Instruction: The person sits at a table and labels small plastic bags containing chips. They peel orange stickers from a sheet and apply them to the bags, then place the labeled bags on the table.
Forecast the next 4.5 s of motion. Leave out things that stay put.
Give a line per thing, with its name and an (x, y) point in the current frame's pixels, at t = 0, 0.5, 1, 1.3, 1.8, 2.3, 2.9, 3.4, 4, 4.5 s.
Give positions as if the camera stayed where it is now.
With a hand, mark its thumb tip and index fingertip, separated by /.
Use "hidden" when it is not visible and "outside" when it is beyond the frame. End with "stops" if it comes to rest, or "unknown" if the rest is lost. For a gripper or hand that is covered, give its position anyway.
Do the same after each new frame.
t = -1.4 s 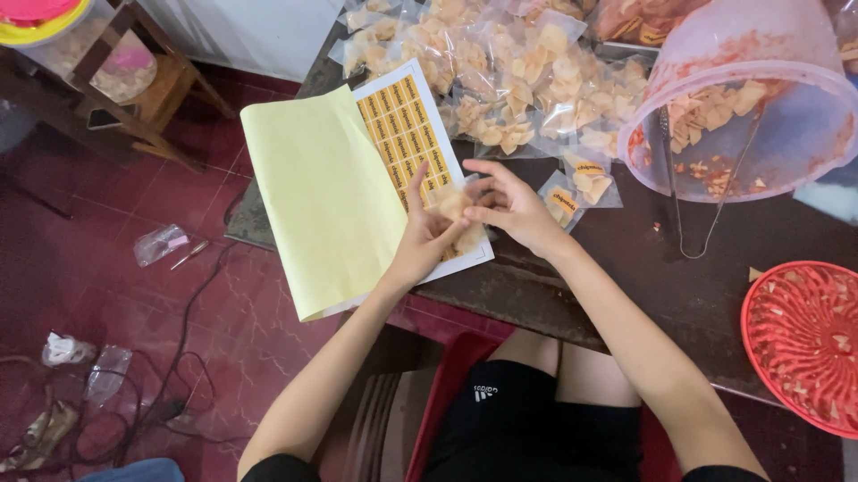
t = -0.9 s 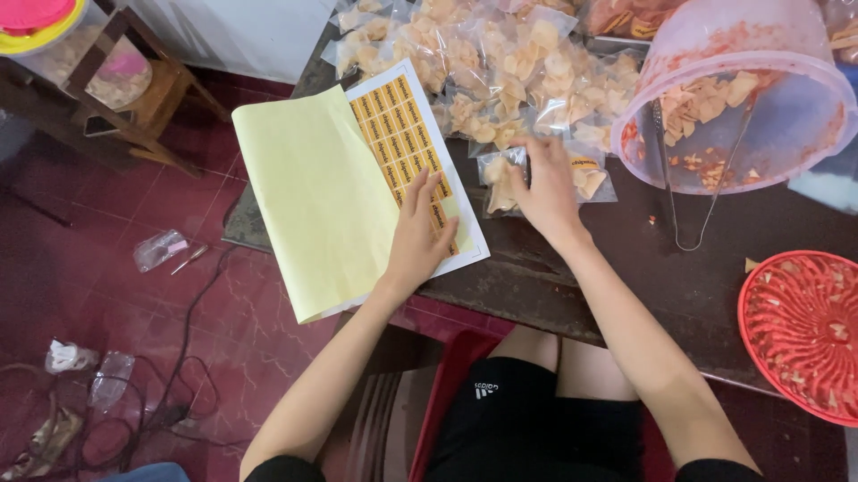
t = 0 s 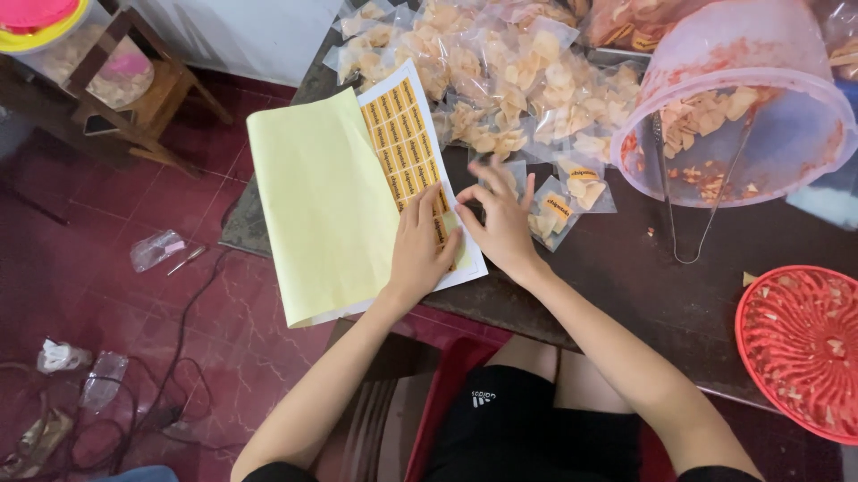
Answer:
orange label sticker: hidden hidden (442, 207) (442, 209) (436, 208) (431, 200) (457, 215) (464, 229) (455, 228) (524, 154)
sheet of orange stickers with yellow backing: (393, 182) (403, 188) (405, 199) (408, 201) (401, 203) (393, 195) stops
left hand: (459, 228)/(439, 182) (465, 223)/(447, 184) (457, 216)/(450, 192) (457, 218)/(453, 203) (442, 211)/(443, 208) (409, 198)/(419, 201) (438, 207)/(448, 224) (451, 212)/(463, 232) (441, 212)/(439, 199) (498, 210)/(488, 188)
right hand: (457, 207)/(461, 204) (467, 214)/(468, 193) (456, 216)/(459, 215) (452, 218)/(454, 220) (453, 221)/(453, 221) (464, 200)/(461, 180) (464, 219)/(457, 203) (463, 220)/(463, 211) (464, 234)/(469, 235) (531, 156)/(526, 159)

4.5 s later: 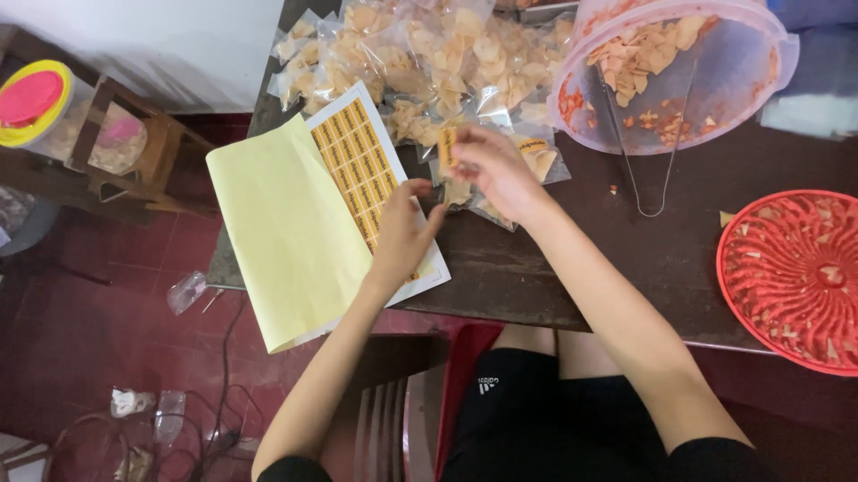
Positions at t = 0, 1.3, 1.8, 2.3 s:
small clear bag of chips: (456, 187) (408, 215) (414, 223) (415, 223)
orange label sticker: (448, 146) (411, 201) (402, 207) (401, 207)
left hand: (442, 205)/(429, 185) (426, 233)/(390, 193) (422, 231)/(395, 204) (410, 229)/(399, 203)
right hand: (455, 146)/(451, 150) (416, 211)/(420, 198) (410, 202)/(407, 196) (407, 200)/(405, 198)

